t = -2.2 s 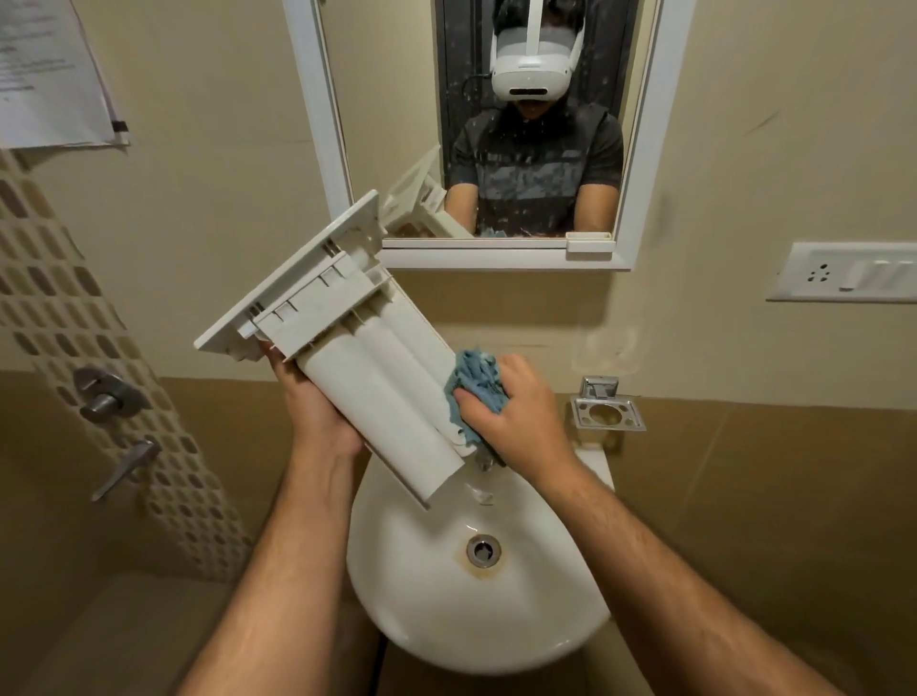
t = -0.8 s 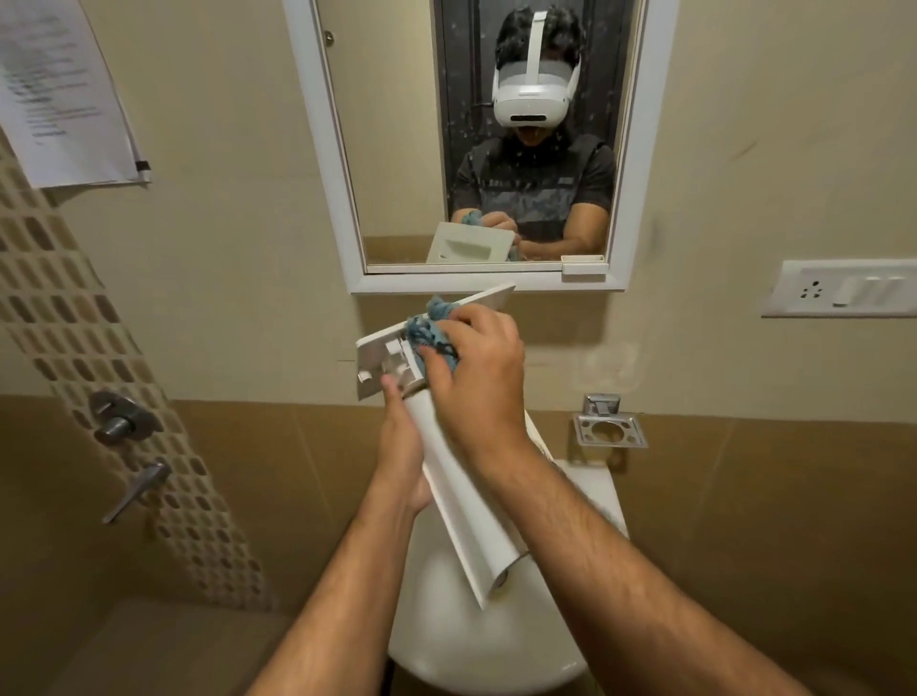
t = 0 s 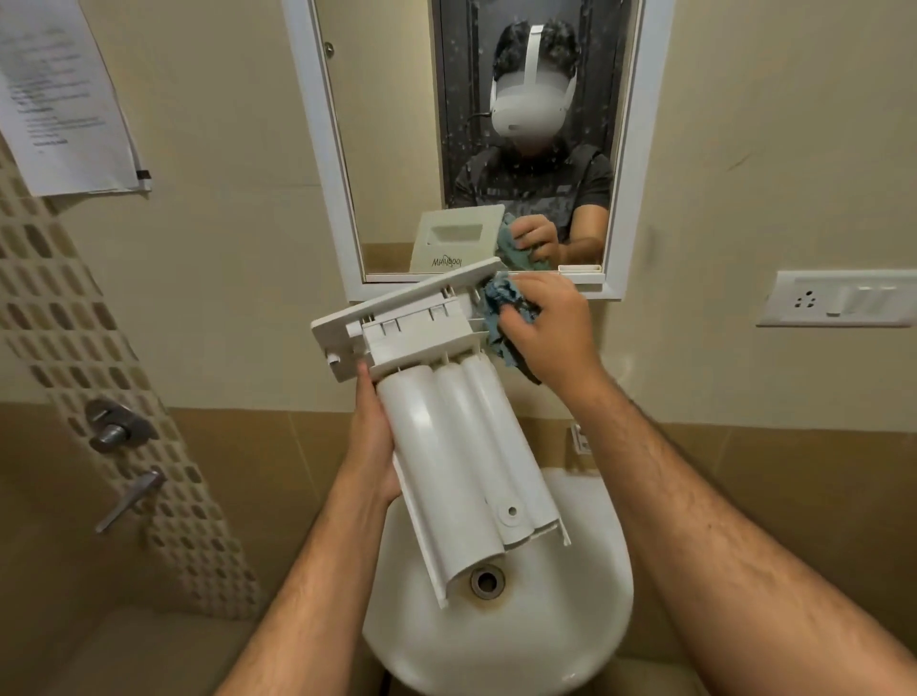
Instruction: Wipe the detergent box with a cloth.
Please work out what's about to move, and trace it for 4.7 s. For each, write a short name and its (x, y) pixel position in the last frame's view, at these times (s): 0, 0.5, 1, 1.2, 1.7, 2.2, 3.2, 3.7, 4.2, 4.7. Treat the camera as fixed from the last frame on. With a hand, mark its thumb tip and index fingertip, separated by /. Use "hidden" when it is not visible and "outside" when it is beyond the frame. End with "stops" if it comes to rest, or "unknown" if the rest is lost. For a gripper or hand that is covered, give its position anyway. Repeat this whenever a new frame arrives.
white detergent drawer: (447, 423) (448, 432) (461, 458) (465, 473) (447, 467) (439, 440) (475, 442) (490, 434) (525, 443) (529, 438)
blue cloth: (504, 313) (509, 346) (425, 338) (420, 337) (416, 399) (502, 384) (586, 423) (576, 368) (421, 404) (431, 384)
left hand: (379, 353)/(426, 363) (372, 361)/(424, 374) (436, 357)/(467, 361) (445, 384)/(461, 385) (419, 389)/(434, 385) (404, 379)/(402, 367) (362, 359)/(442, 394) (409, 366)/(445, 400) (438, 392)/(463, 391) (409, 367)/(458, 394)
right hand: (505, 302)/(498, 285) (512, 313)/(507, 326) (431, 346)/(426, 333) (428, 368)/(420, 361) (413, 372)/(441, 382) (485, 320)/(495, 343) (538, 388)/(540, 388) (575, 322)/(581, 336) (418, 397)/(421, 388) (430, 389)/(437, 401)

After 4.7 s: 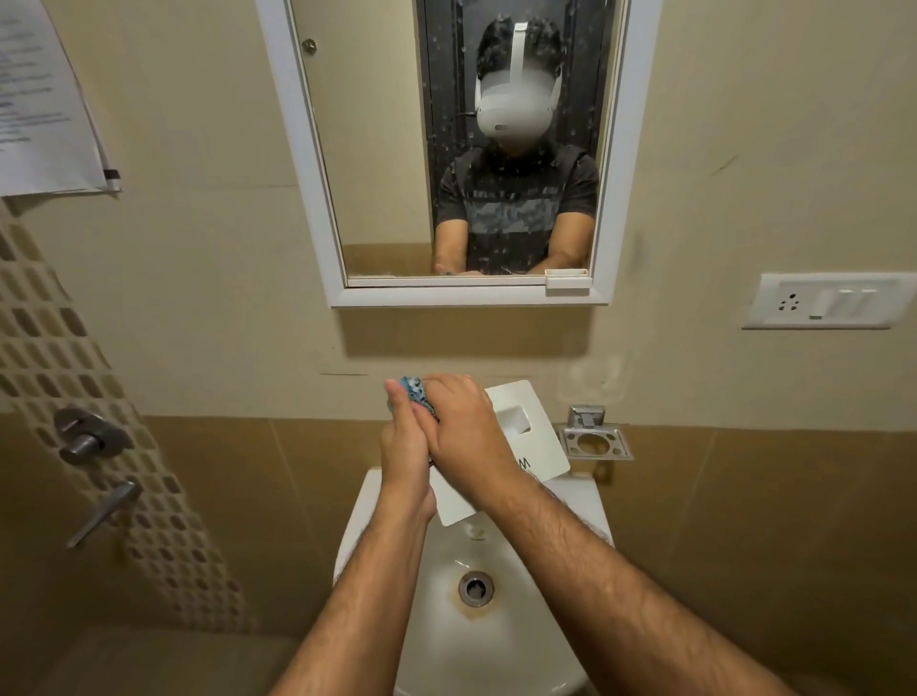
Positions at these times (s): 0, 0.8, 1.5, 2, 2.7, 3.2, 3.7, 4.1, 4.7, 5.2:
white detergent drawer: (516, 448) (470, 457) (446, 434) (451, 420) (452, 442) (455, 445) (471, 506) (469, 539) (472, 482) (456, 454)
blue cloth: (415, 393) (494, 382) (486, 422) (394, 473) (479, 445) (532, 417) (466, 422) (473, 468) (523, 441) (534, 450)
left hand: (392, 377)/(443, 403) (406, 386)/(424, 418) (374, 385)/(399, 417) (368, 384)/(397, 415) (403, 385)/(428, 418) (383, 393)/(413, 412) (447, 384)/(463, 435) (471, 408)/(480, 457) (365, 366)/(398, 378) (401, 452)/(462, 479)
right hand: (414, 399)/(422, 410) (501, 371)/(497, 380) (482, 438)/(502, 398) (418, 498)/(392, 456) (482, 408)/(487, 415) (523, 366)/(531, 377) (457, 370)/(459, 386) (443, 489)/(451, 467) (501, 439)/(512, 433) (513, 434)/(517, 427)

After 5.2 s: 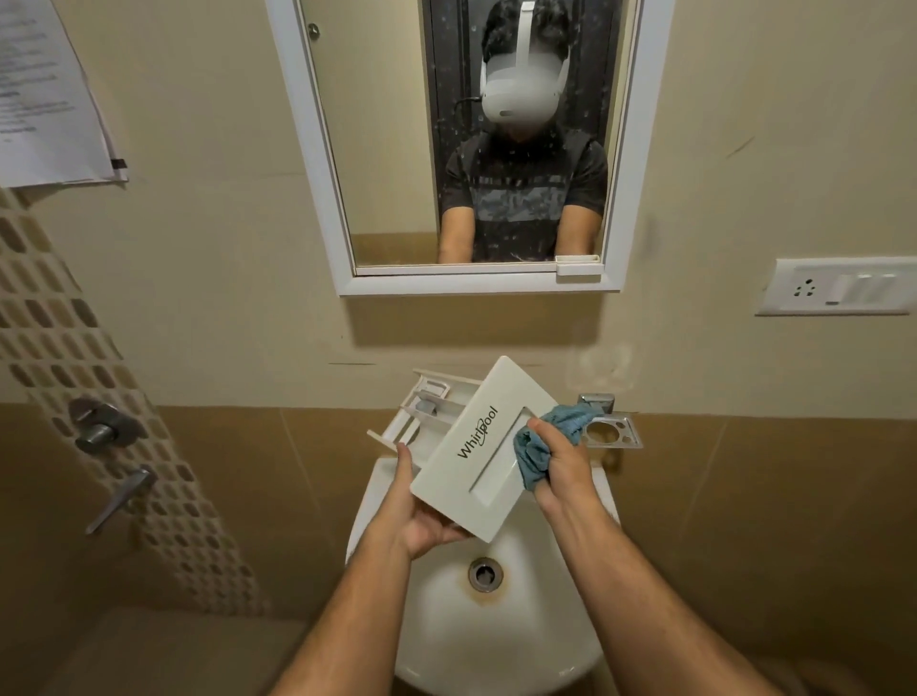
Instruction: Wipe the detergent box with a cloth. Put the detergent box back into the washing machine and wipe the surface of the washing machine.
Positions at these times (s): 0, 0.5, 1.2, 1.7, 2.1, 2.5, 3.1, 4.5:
white detergent drawer: (466, 442) (438, 439) (433, 424) (445, 444) (421, 484) (342, 533) outside hidden
blue cloth: (545, 438) (570, 418) (448, 455) (555, 440) (505, 499) (426, 541) (219, 651) hidden
left hand: (411, 440)/(472, 466) (429, 462)/(435, 463) (442, 449)/(442, 452) (425, 474)/(425, 468) (399, 520)/(404, 497) (322, 572)/(318, 550) outside unknown
right hand: (523, 422)/(527, 415) (557, 401)/(579, 395) (430, 471)/(451, 449) (528, 430)/(536, 437) (465, 488)/(480, 506) (397, 548)/(393, 544) (232, 567)/(177, 627) unknown

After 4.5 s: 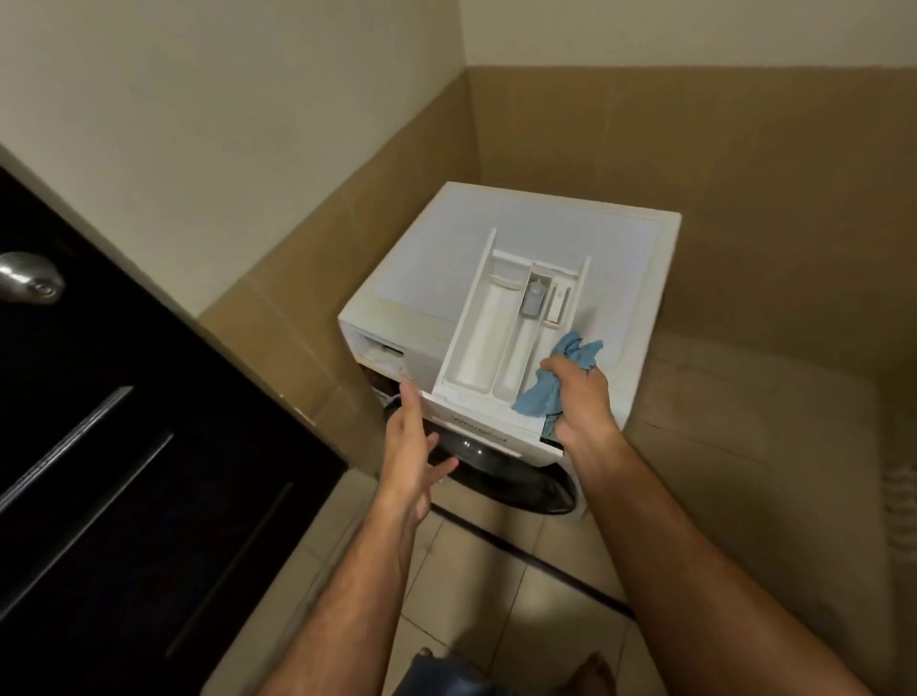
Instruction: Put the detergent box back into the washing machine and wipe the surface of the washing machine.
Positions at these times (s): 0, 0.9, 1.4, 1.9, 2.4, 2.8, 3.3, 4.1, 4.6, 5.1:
white detergent drawer: (504, 342) (325, 370) (322, 319) (307, 331) (318, 373) (323, 394) (329, 402) (333, 400) (338, 391) (349, 373)
blue cloth: (556, 380) (367, 396) (382, 336) (400, 344) (419, 302) (425, 312) stops
left hand: (406, 381)/(415, 390) (300, 426)/(309, 424) (299, 369)/(306, 368) (278, 372)/(286, 371) (287, 413)/(294, 412) (292, 435)/(293, 427) (297, 441)/(302, 439) (306, 435)/(308, 430) (311, 418)/(320, 423) (320, 396)/(335, 398)
right hand: (543, 365)/(546, 361) (354, 379)/(362, 377) (377, 318)/(385, 321) (399, 323)/(405, 331) (411, 300)/(438, 271) (422, 307)/(430, 308) (424, 305)/(432, 303) (421, 304)/(431, 303) stops

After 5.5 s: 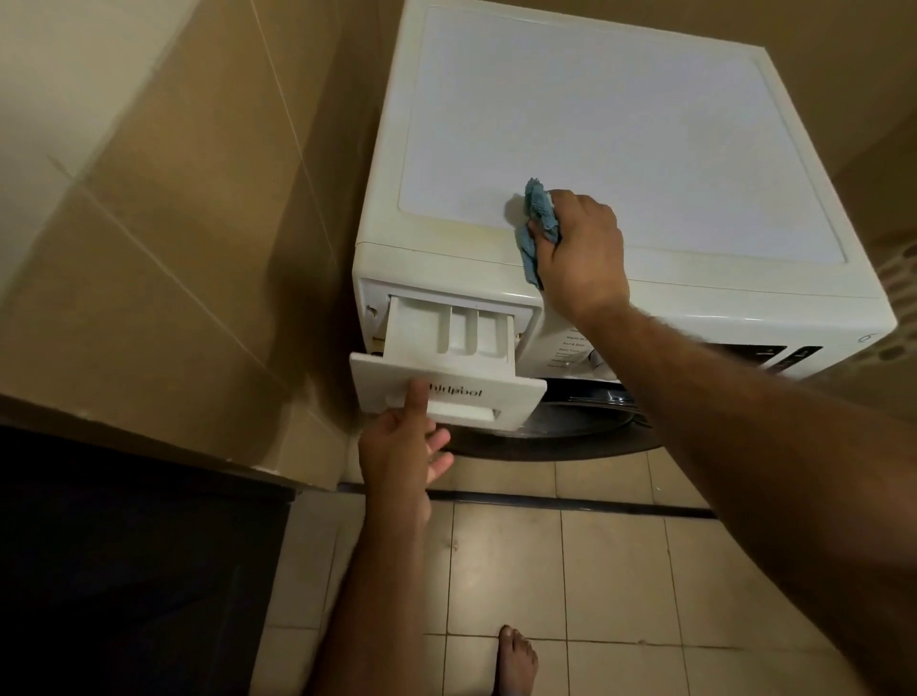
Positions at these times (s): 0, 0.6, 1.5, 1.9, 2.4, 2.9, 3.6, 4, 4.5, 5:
white detergent drawer: (450, 352) (454, 322) (459, 320) (457, 333) (452, 404) (451, 401) (452, 375) (455, 321) stops
blue cloth: (536, 227) (535, 228) (536, 225) (535, 225) (538, 223) (538, 222) (536, 224) (538, 224) (537, 224) (544, 257)
left hand: (419, 383)/(427, 404) (421, 308)/(441, 331) (433, 287)/(444, 298) (422, 307)/(436, 315) (377, 462)/(423, 439) (422, 465)/(424, 447) (429, 417)/(437, 407) (433, 318)/(453, 348) (429, 317)/(441, 337) (452, 325)/(472, 330)
right hand: (545, 220)/(547, 224) (543, 219)/(546, 214) (546, 219)/(546, 214) (546, 219)/(547, 214) (548, 219)/(548, 214) (549, 219)/(550, 218) (550, 218)/(551, 219) (551, 219)/(549, 219) (548, 221)/(544, 218) (549, 247)/(529, 263)

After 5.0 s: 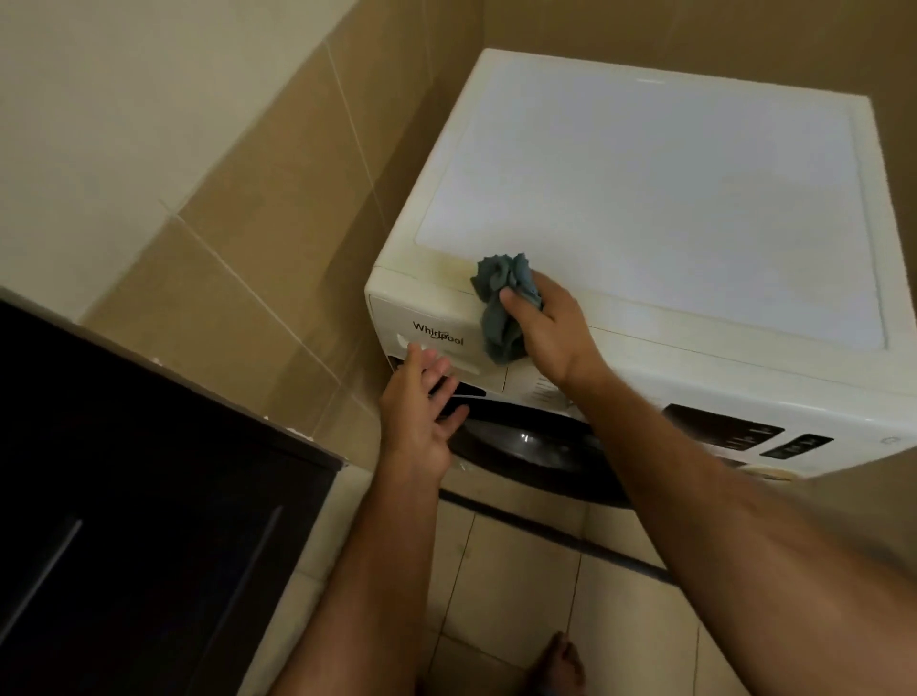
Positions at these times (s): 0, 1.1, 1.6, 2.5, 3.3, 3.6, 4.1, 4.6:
blue cloth: (503, 299) (444, 252) (444, 287) (430, 313) (443, 334) (391, 332) (395, 363) (447, 382)
left hand: (418, 344)/(441, 351) (395, 268)/(390, 259) (430, 373)/(405, 358) (470, 391)/(452, 398) (489, 361)/(442, 352) (455, 385)/(420, 371) (425, 435)/(418, 406) (426, 444)/(417, 410)
right hand: (504, 291)/(493, 302) (422, 281)/(404, 248) (435, 334)/(416, 271) (441, 334)/(408, 278) (476, 357)/(420, 322) (409, 338)/(373, 307) (436, 402)/(396, 376) (471, 401)/(424, 375)

